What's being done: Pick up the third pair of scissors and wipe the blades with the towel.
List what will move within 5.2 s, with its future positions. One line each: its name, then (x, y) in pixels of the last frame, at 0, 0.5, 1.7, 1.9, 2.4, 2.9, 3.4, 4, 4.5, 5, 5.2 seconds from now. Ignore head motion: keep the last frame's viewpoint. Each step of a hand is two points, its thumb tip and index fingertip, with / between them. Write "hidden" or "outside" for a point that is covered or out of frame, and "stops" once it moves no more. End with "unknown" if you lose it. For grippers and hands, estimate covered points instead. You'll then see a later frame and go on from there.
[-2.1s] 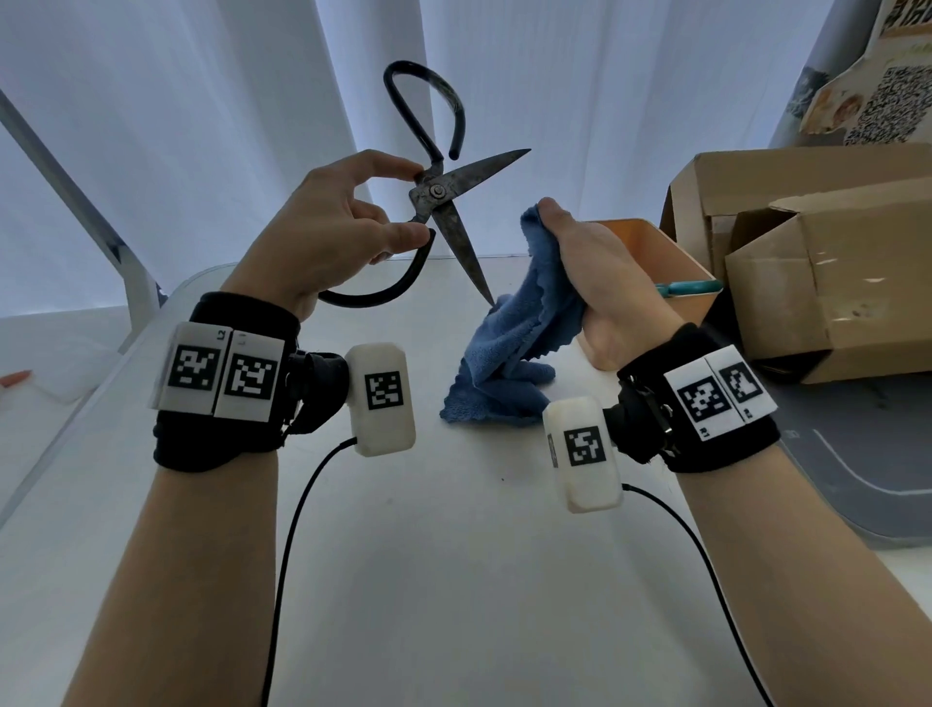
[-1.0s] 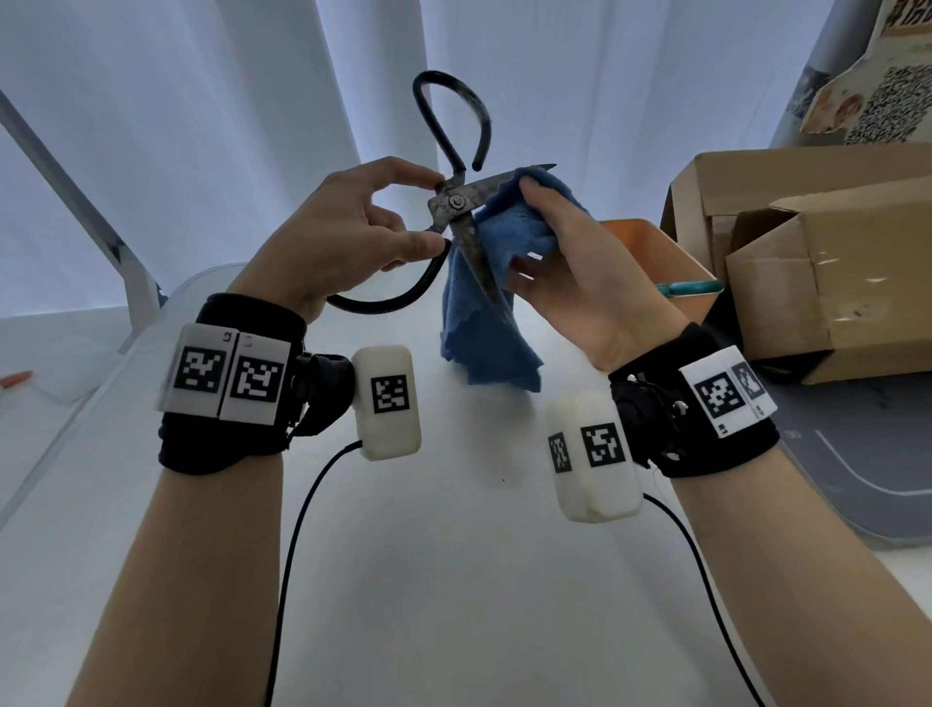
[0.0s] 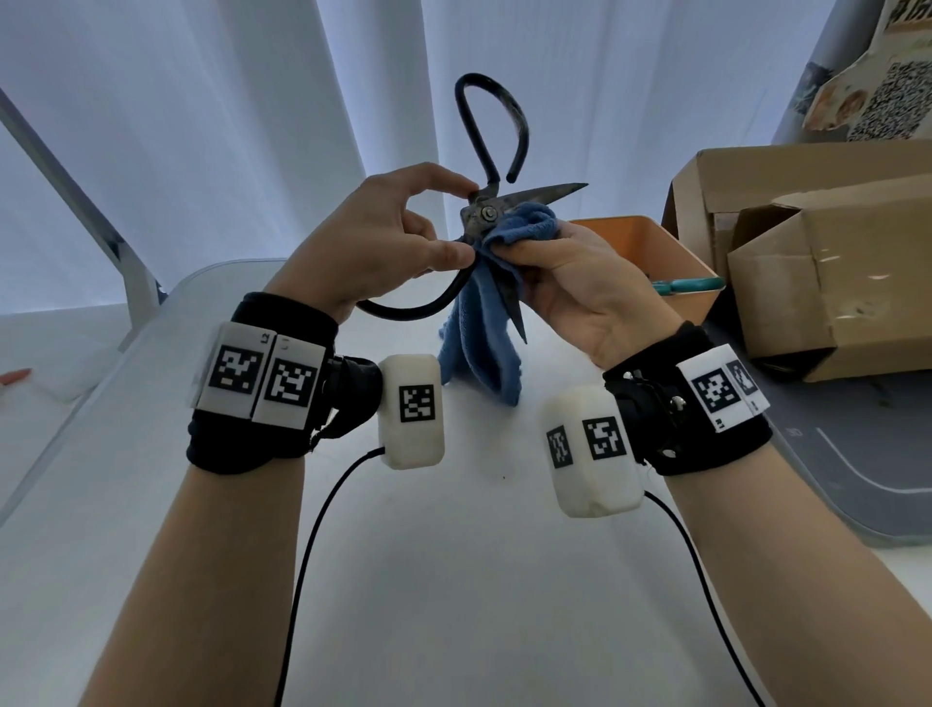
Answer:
black-handled metal scissors: (486, 214) (480, 209) (459, 199) (462, 195) (481, 210) (476, 206) (484, 210) (464, 193) (427, 182) (399, 185) (432, 193)
blue towel: (488, 299) (488, 297) (489, 305) (497, 310) (486, 306) (489, 307) (493, 306) (492, 306) (484, 310) (506, 270) (498, 254)
left hand: (476, 244)/(480, 183) (470, 240)/(473, 181) (456, 232)/(452, 174) (459, 227)/(456, 172) (472, 240)/(473, 183) (468, 233)/(467, 180) (476, 238)/(475, 185) (459, 216)/(454, 165) (424, 205)/(415, 153) (395, 207)/(390, 161) (429, 217)/(426, 165)
right hand: (496, 247)/(485, 228) (492, 254)/(485, 228) (476, 259)/(474, 232) (481, 237)/(475, 238) (490, 252)/(487, 228) (489, 254)/(481, 232) (493, 249)/(486, 227) (486, 260)/(479, 234) (476, 278)/(468, 249) (532, 207)/(521, 188) (530, 222)/(528, 160)

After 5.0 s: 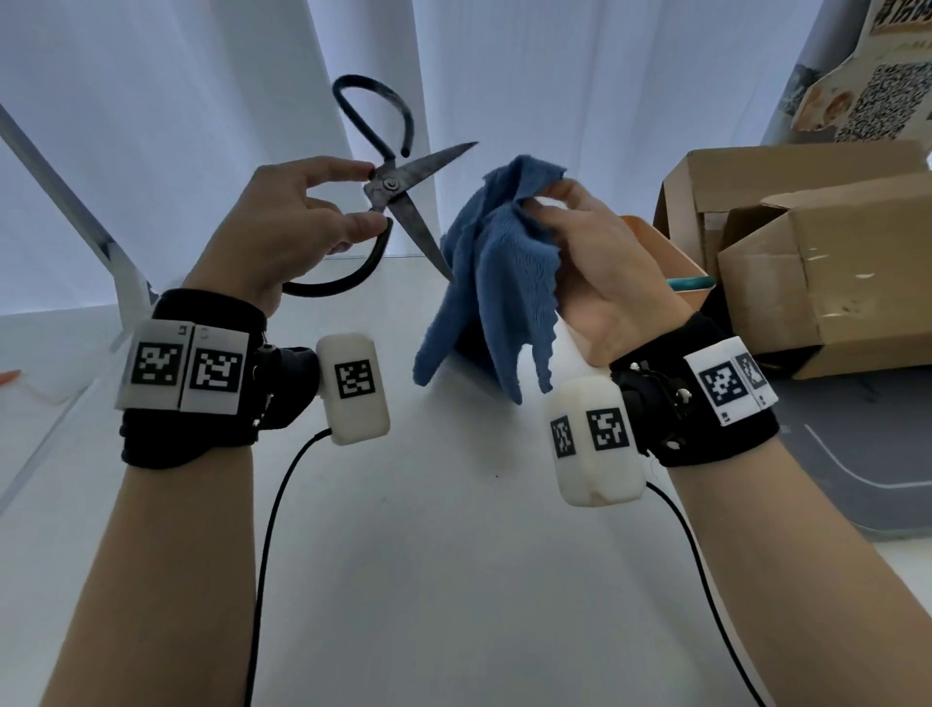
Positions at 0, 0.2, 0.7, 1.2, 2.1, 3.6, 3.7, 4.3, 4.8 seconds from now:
black-handled metal scissors: (390, 185) (423, 193) (468, 202) (460, 205) (417, 177) (407, 173) (400, 169) (353, 164) (413, 202)
blue towel: (498, 270) (491, 253) (493, 312) (484, 321) (481, 330) (486, 316) (488, 319) (499, 339) (504, 344)
left hand: (387, 207)/(381, 161) (420, 217)/(418, 165) (460, 231)/(459, 177) (452, 232)/(451, 182) (416, 200)/(406, 148) (407, 196)/(396, 142) (399, 193)/(387, 139) (358, 186)/(342, 145) (379, 177)/(408, 223)
right hand: (524, 207)/(512, 188) (522, 222)/(519, 160) (472, 236)/(490, 216) (464, 244)/(479, 226) (455, 262)/(462, 246) (458, 275)/(447, 243) (462, 279)/(449, 245) (517, 243)/(510, 238) (485, 247)/(501, 186)

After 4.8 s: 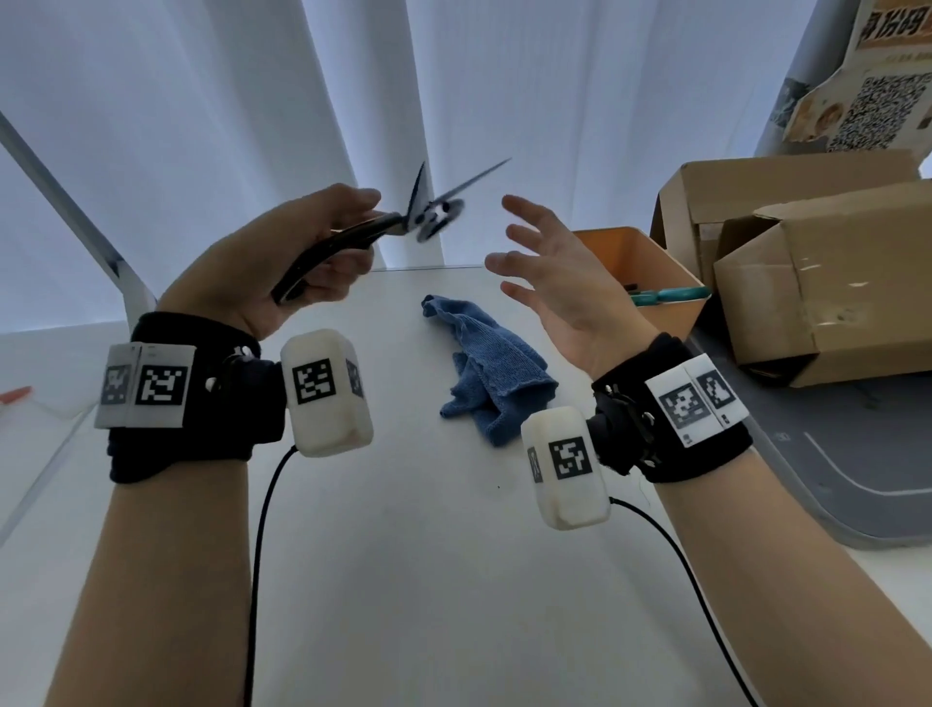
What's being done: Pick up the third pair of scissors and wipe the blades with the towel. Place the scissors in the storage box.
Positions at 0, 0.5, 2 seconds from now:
black-handled metal scissors: (412, 220) (463, 225) (663, 280)
left hand: (379, 197)/(407, 240) (357, 137)/(407, 230) (608, 291)/(627, 296)
right hand: (482, 261)/(497, 202) (512, 217)/(525, 235) (728, 248)/(732, 245)

